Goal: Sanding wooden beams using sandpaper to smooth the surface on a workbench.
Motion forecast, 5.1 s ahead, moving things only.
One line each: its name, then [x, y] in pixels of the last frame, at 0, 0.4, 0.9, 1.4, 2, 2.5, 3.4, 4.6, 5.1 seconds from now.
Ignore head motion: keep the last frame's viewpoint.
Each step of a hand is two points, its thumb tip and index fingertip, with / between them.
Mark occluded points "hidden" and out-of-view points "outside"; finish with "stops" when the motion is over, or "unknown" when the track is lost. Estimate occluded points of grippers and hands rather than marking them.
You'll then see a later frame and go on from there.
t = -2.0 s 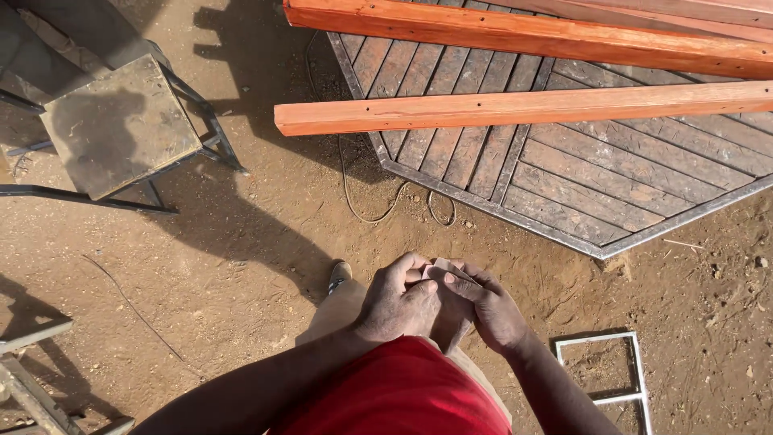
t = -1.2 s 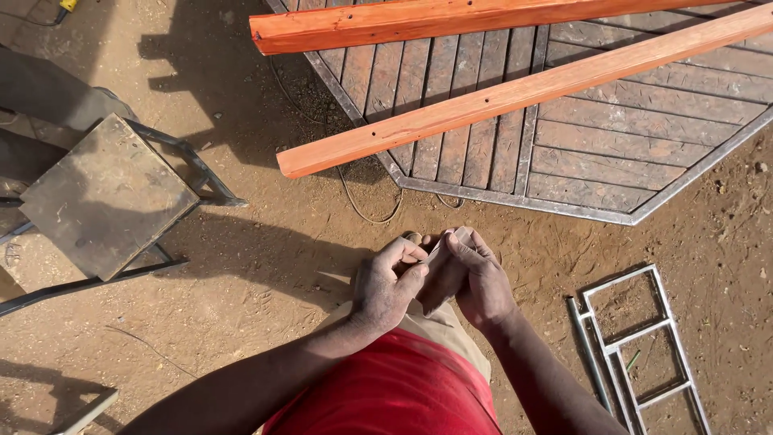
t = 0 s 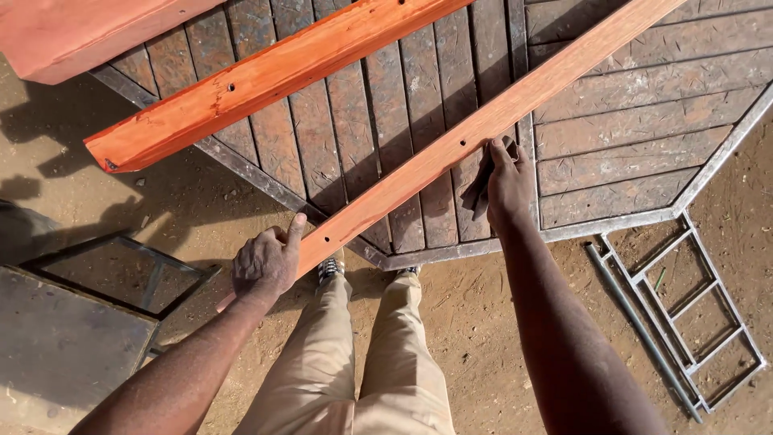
brown sandpaper sheet: [479, 185] [468, 182] [426, 205] [427, 200] [424, 195] [394, 223] [392, 214] [325, 269] [351, 241]
light orange wooden beam: [495, 118] [486, 128] [485, 128] [481, 132] [480, 131] [474, 132] [467, 141] [449, 151] [453, 144]
right hand: [495, 139]/[493, 149] [490, 143]/[488, 151] [447, 164]/[466, 178] [460, 160]/[459, 175] [454, 160]/[451, 171] [410, 184]/[410, 200] [389, 190]/[393, 214] [330, 232]/[333, 251] [348, 216]/[358, 239]

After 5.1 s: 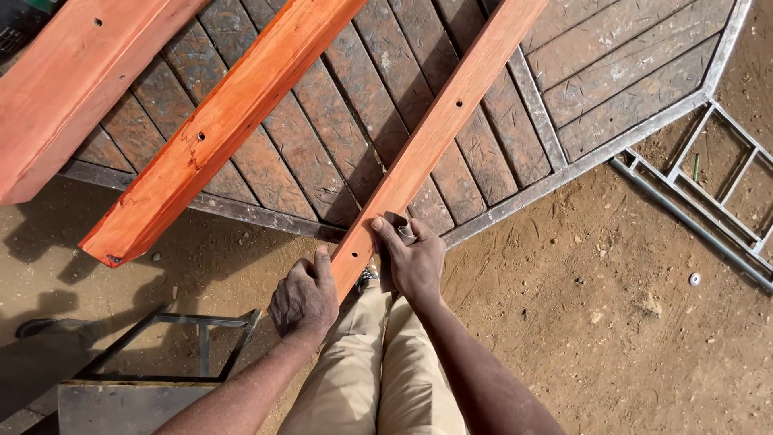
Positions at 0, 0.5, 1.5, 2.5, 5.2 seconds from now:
brown sandpaper sheet: [386, 245] [412, 211] [424, 186] [479, 121] outside
light orange wooden beam: [453, 106] [454, 109] [449, 120] [473, 82] hidden
right hand: [375, 221]/[393, 241] [403, 179]/[413, 199] [432, 149]/[431, 165] [477, 86]/[476, 116] outside

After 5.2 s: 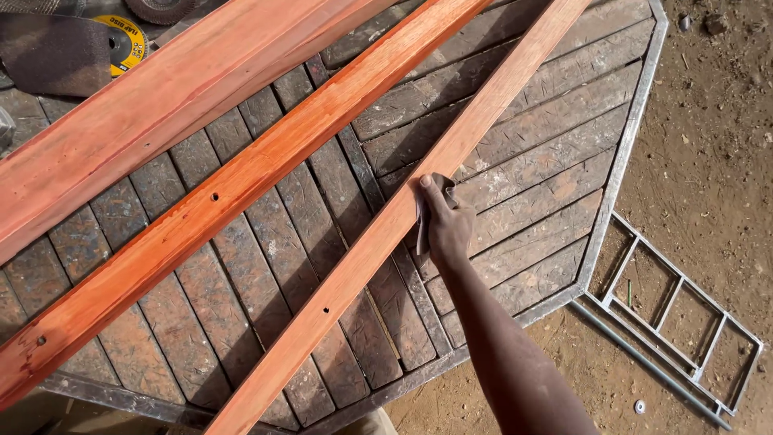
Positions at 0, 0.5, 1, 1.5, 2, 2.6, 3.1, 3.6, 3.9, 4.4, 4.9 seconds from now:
brown sandpaper sheet: [423, 217] [391, 286] outside outside outside outside [316, 236] [291, 271] [146, 433] [219, 343] [255, 301]
light orange wooden beam: hidden hidden [391, 211] [332, 249] [246, 426] [319, 312] [303, 274] [290, 287] [298, 279] [290, 292] [273, 303]
right hand: [415, 182]/[422, 207] [387, 253]/[388, 279] outside outside outside outside [325, 255]/[307, 229] [300, 294]/[284, 273] outside [215, 337]/[217, 310] [281, 318]/[255, 310]

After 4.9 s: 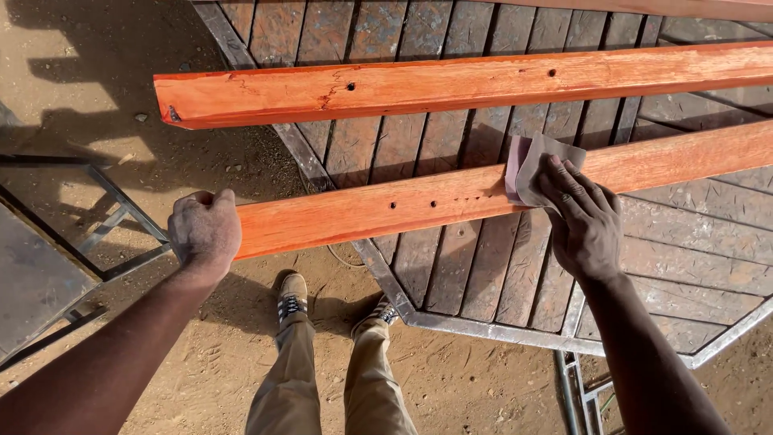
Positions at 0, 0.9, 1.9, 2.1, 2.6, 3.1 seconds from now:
brown sandpaper sheet: [537, 172] [331, 220] [373, 195] [165, 232] [208, 254] [341, 213]
light orange wooden beam: [513, 187] [491, 188] [443, 194] [451, 204] [457, 192] [453, 200]
left hand: [228, 194]/[219, 207] [213, 198]/[215, 205] [232, 199]/[247, 228] [234, 199]/[249, 219] [237, 201]/[236, 218] [237, 202]/[245, 228]
right hand: [544, 202]/[537, 179] [355, 241]/[331, 218] [369, 229]/[369, 192] [161, 274]/[149, 239] [216, 276]/[198, 251] [340, 238]/[324, 208]

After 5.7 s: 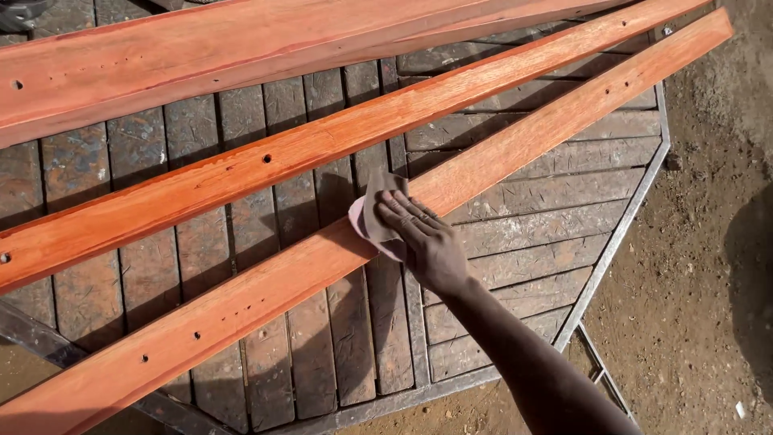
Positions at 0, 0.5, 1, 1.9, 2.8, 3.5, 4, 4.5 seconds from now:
brown sandpaper sheet: [379, 213] [456, 194] [464, 203] [343, 260] [509, 169] [630, 85] [648, 80] [661, 82]
light orange wooden beam: hidden hidden [423, 214] [410, 216] [423, 211] [446, 205] stops
right hand: [403, 227]/[389, 205] [456, 216]/[446, 189] [451, 229]/[448, 204] [350, 289]/[342, 259] [524, 188]/[522, 158] [627, 109]/[619, 89] [619, 107]/[624, 90] [640, 105]/[638, 90]

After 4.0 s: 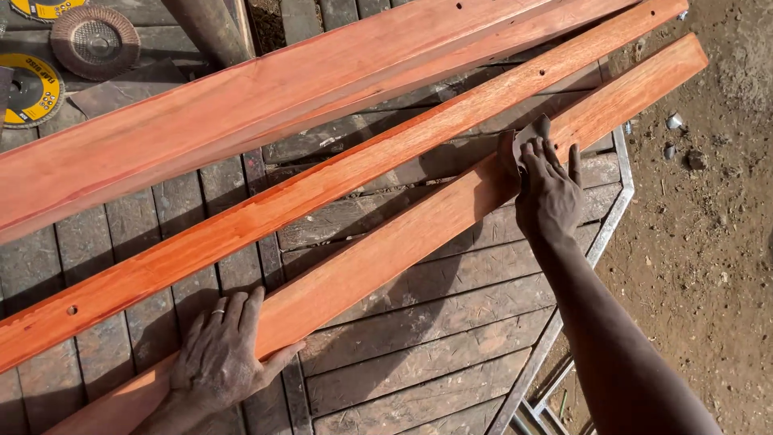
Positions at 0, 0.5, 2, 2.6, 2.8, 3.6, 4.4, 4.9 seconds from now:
brown sandpaper sheet: [524, 147] [538, 151] [373, 250] outside outside outside outside outside
light orange wooden beam: [350, 272] [352, 272] [324, 273] [295, 267] [285, 285] [289, 248] stops
left hand: [301, 348]/[260, 289] [300, 348]/[260, 284] [245, 332]/[244, 287] [202, 355]/[217, 313] outside/[224, 418] outside outside outside
right hand: [495, 180]/[502, 158] [517, 179]/[515, 159] [375, 290]/[373, 249] outside outside outside outside outside

